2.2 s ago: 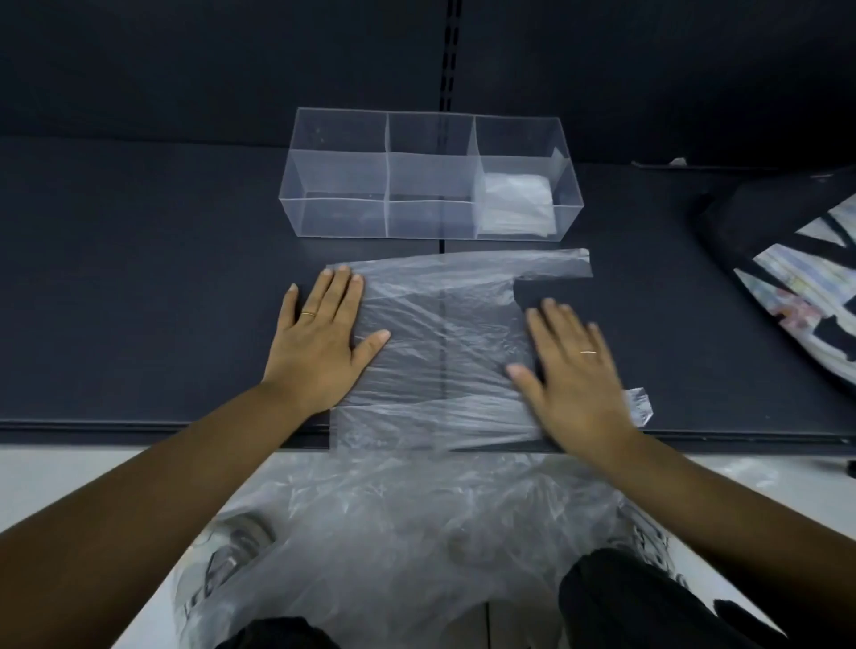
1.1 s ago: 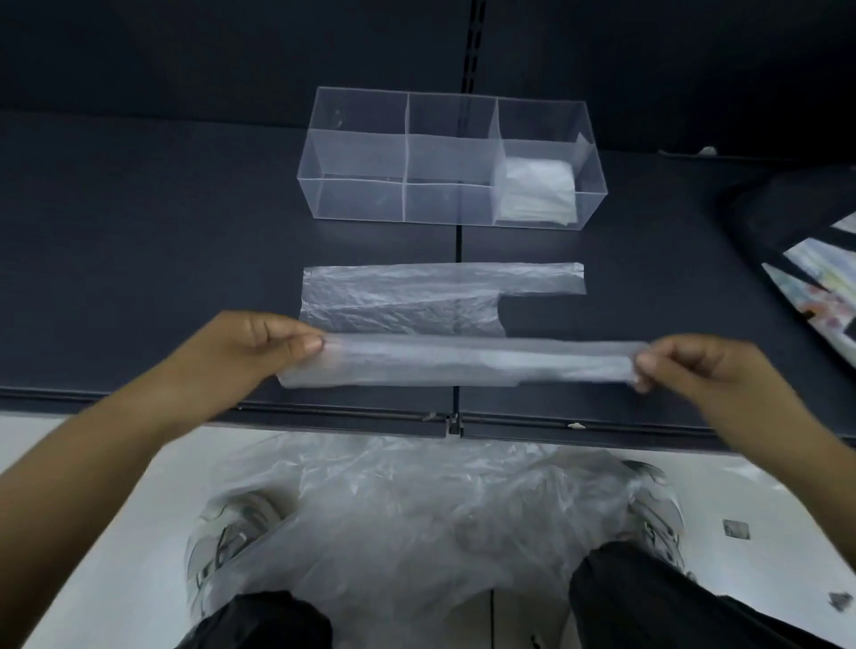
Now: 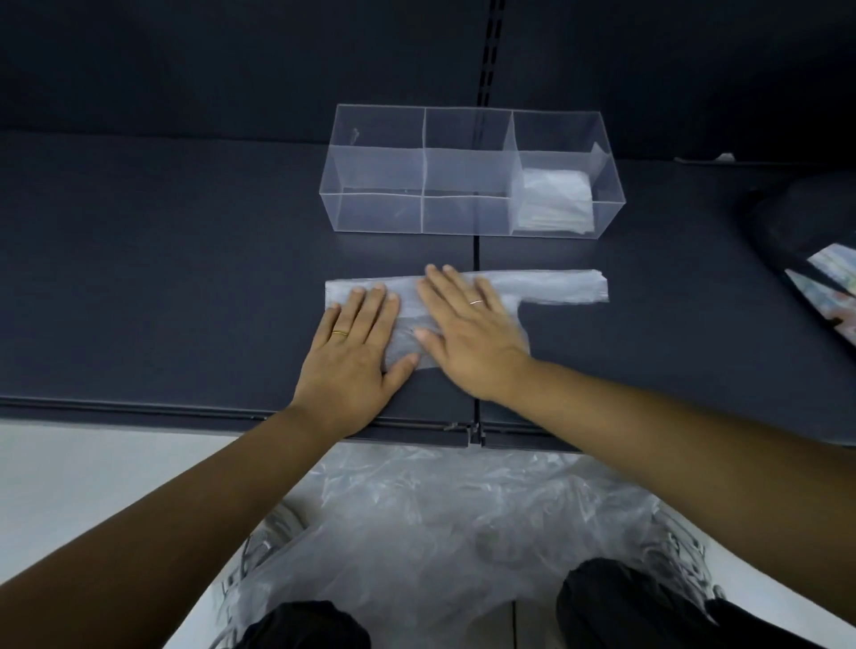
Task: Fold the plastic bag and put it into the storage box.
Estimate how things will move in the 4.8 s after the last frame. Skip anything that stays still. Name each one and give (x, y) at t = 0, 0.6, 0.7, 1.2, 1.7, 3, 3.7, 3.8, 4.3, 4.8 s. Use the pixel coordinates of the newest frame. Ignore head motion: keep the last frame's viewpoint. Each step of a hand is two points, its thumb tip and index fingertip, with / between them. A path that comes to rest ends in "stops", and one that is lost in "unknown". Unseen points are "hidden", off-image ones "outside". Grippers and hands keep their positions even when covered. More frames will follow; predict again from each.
translucent plastic bag: (415, 318) (445, 317) (450, 318) (466, 346) (461, 336) (472, 330) (513, 354) (510, 330) (481, 370) (499, 385)
left hand: (413, 352)/(390, 292) (457, 400)/(446, 320) (456, 395)/(445, 317) (457, 397)/(460, 387) (320, 326)/(334, 328) (462, 409)/(442, 350) (566, 371)/(584, 362) (533, 344)/(559, 351) (445, 320)/(453, 331) (513, 398)/(508, 348)
right hand: (420, 322)/(423, 272) (516, 362)/(518, 356) (516, 352)/(517, 355) (498, 423)/(486, 344) (528, 310)/(537, 328) (583, 319)/(601, 321) (680, 316)/(620, 314) (603, 370)/(567, 299) (523, 392)/(525, 392) (526, 399)/(531, 393)

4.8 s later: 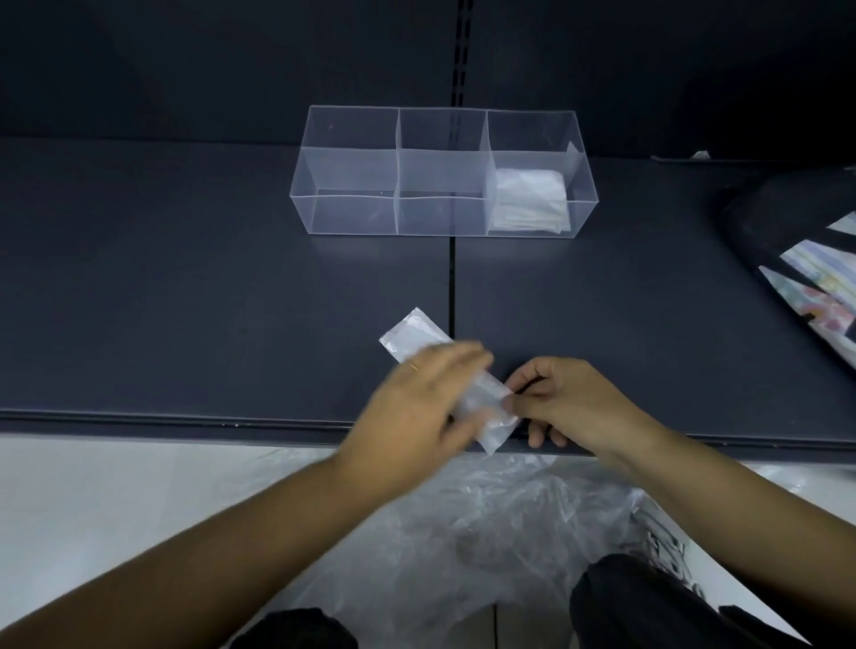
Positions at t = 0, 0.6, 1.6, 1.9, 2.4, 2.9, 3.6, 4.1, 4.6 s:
translucent plastic bag: (468, 388) (449, 357) (451, 350) (447, 360) (443, 365) (442, 178) (454, 203) stops
translucent plastic bag: hidden hidden hidden hidden hidden hidden hidden (522, 527) (481, 383)
left hand: (484, 401)/(480, 350) (456, 375)/(457, 414) (459, 370)/(428, 302) (463, 379)/(402, 324) (453, 356)/(449, 343) (377, 341)/(379, 344) (400, 388)/(384, 333) (403, 385)/(383, 331) (448, 348)/(456, 342)
right hand: (501, 400)/(506, 395) (478, 408)/(463, 371) (467, 364)/(478, 370) (444, 368)/(459, 333) (452, 356)/(447, 321) (454, 172)/(475, 170) (492, 349)/(494, 356) (548, 538)/(569, 532) (553, 309)/(545, 287)

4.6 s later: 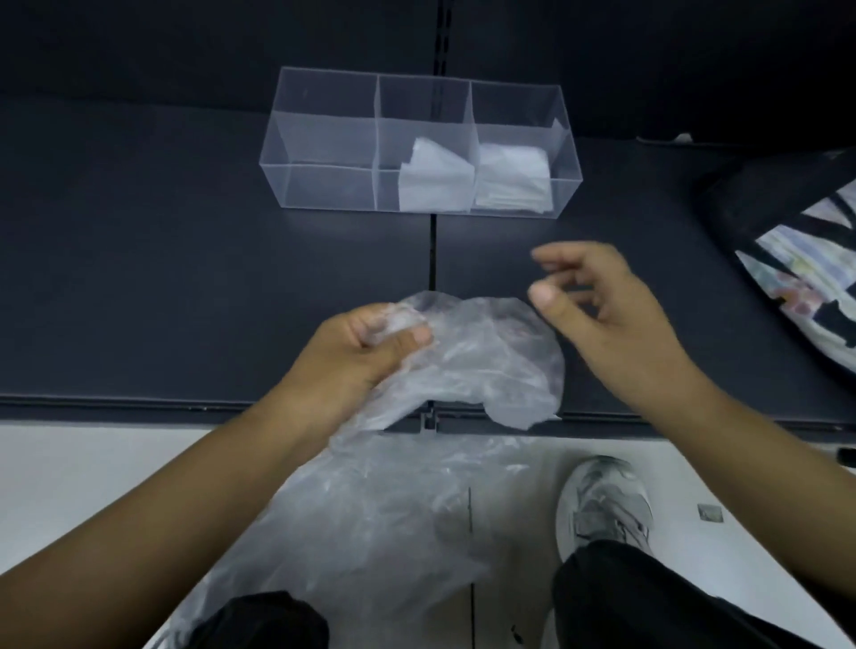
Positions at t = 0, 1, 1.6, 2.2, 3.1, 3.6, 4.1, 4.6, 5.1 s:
translucent plastic bag: (461, 364) (440, 328) (419, 353) (437, 385) (369, 356) (365, 353) (408, 357) (412, 343) (415, 323)
left hand: (428, 328)/(436, 322) (447, 379)/(444, 270) (362, 283)/(385, 302) (416, 254)/(420, 269) (272, 202)/(306, 245) (265, 210)/(296, 244) (318, 230)/(318, 261) (336, 242)/(330, 254) (325, 230)/(311, 239)
right hand: (536, 287)/(529, 265) (515, 313)/(501, 314) (578, 257)/(552, 255) (461, 241)/(460, 237) (555, 281)/(546, 273) (525, 301)/(540, 316) (560, 261)/(562, 241) (571, 253)/(566, 241) (586, 237)/(597, 235)

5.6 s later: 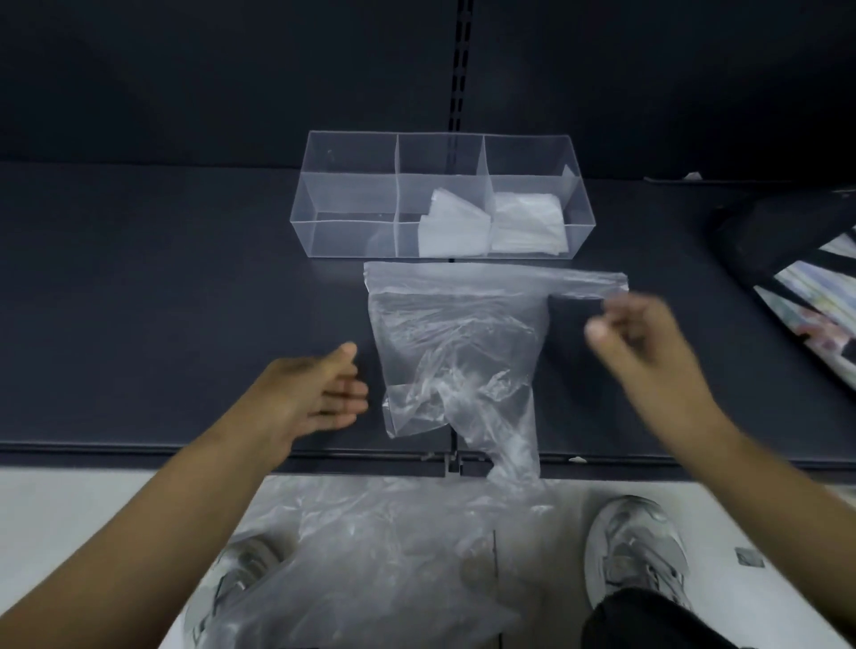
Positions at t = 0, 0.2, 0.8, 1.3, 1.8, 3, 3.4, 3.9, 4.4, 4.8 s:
translucent plastic bag: (457, 351) (461, 358) (461, 346) (459, 351) (462, 348) (484, 365) (505, 350) (495, 367) (472, 374) (443, 380)
left hand: (356, 347)/(359, 377) (385, 409)/(391, 435) (356, 413)/(359, 429) (352, 418)/(357, 430) (350, 422)/(355, 435) (358, 440)/(359, 465) (440, 405)/(430, 362) (442, 435)/(421, 369) (424, 477)/(432, 458) (333, 397)/(353, 402)
right hand: (586, 327)/(604, 308) (499, 509)/(521, 451) (624, 383)/(665, 387) (663, 408)/(639, 366) (672, 380)/(681, 378) (692, 410)/(705, 417) (443, 386)/(439, 335) (682, 375)/(716, 341) (455, 486)/(447, 452) (610, 389)/(614, 407)

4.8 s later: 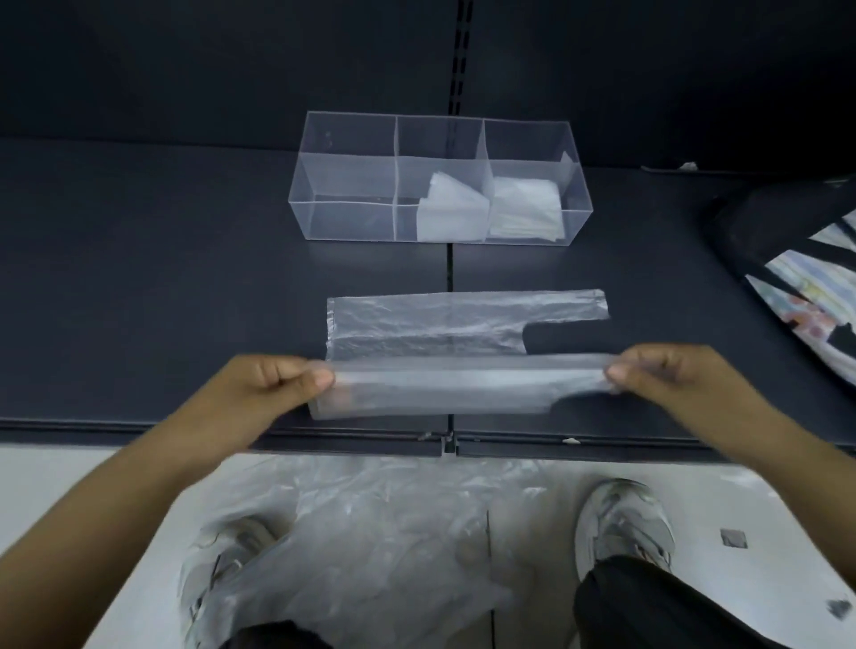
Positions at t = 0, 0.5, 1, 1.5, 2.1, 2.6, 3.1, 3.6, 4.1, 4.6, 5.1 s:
translucent plastic bag: (441, 361) (441, 333) (438, 336) (443, 340) (449, 331) (450, 334) (452, 328) (459, 324) (458, 329) (487, 363) (502, 340)
left hand: (333, 374)/(352, 381) (341, 303)/(331, 322) (414, 365)/(389, 302) (394, 387)/(355, 307) (423, 397)/(424, 353) (391, 375)/(402, 369) (405, 350)/(401, 320) (438, 400)/(423, 341) (437, 398)/(421, 343) (478, 429)/(465, 339) (554, 357)/(580, 355)
right hand: (605, 371)/(608, 389) (588, 294)/(600, 314) (486, 298)/(474, 266) (530, 333)/(541, 285) (527, 360)/(531, 370) (509, 346)/(502, 351) (504, 304)/(514, 329) (431, 376)/(432, 317) (591, 301)/(592, 285) (618, 408)/(620, 395) (641, 314)/(552, 301)

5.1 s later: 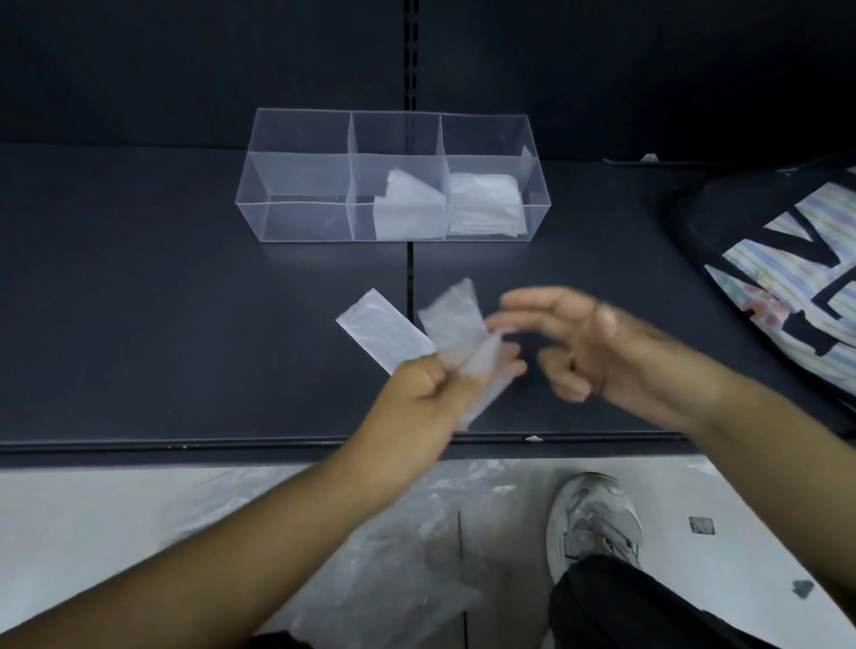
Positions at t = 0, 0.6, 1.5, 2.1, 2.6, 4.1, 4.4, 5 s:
translucent plastic bag: (409, 209) (409, 209) (409, 209) (409, 209) (409, 209) (402, 214) (399, 210) (385, 212)
translucent plastic bag: (448, 341) (432, 370) (436, 354) (440, 348) (428, 345) (364, 356) (366, 351) (364, 348)
left hand: (498, 358)/(528, 354) (377, 308)/(386, 313) (433, 358)/(443, 387) (427, 341)/(432, 307) (437, 369)/(409, 295) (368, 338)/(359, 346) (369, 335)/(361, 342) (367, 330)/(359, 337)
right hand: (577, 311)/(502, 299) (478, 390)/(482, 389) (461, 398)/(451, 367) (441, 336)/(447, 351) (448, 358)/(461, 363) (389, 213)/(402, 213) (398, 214)/(395, 204) (368, 206)/(407, 215)

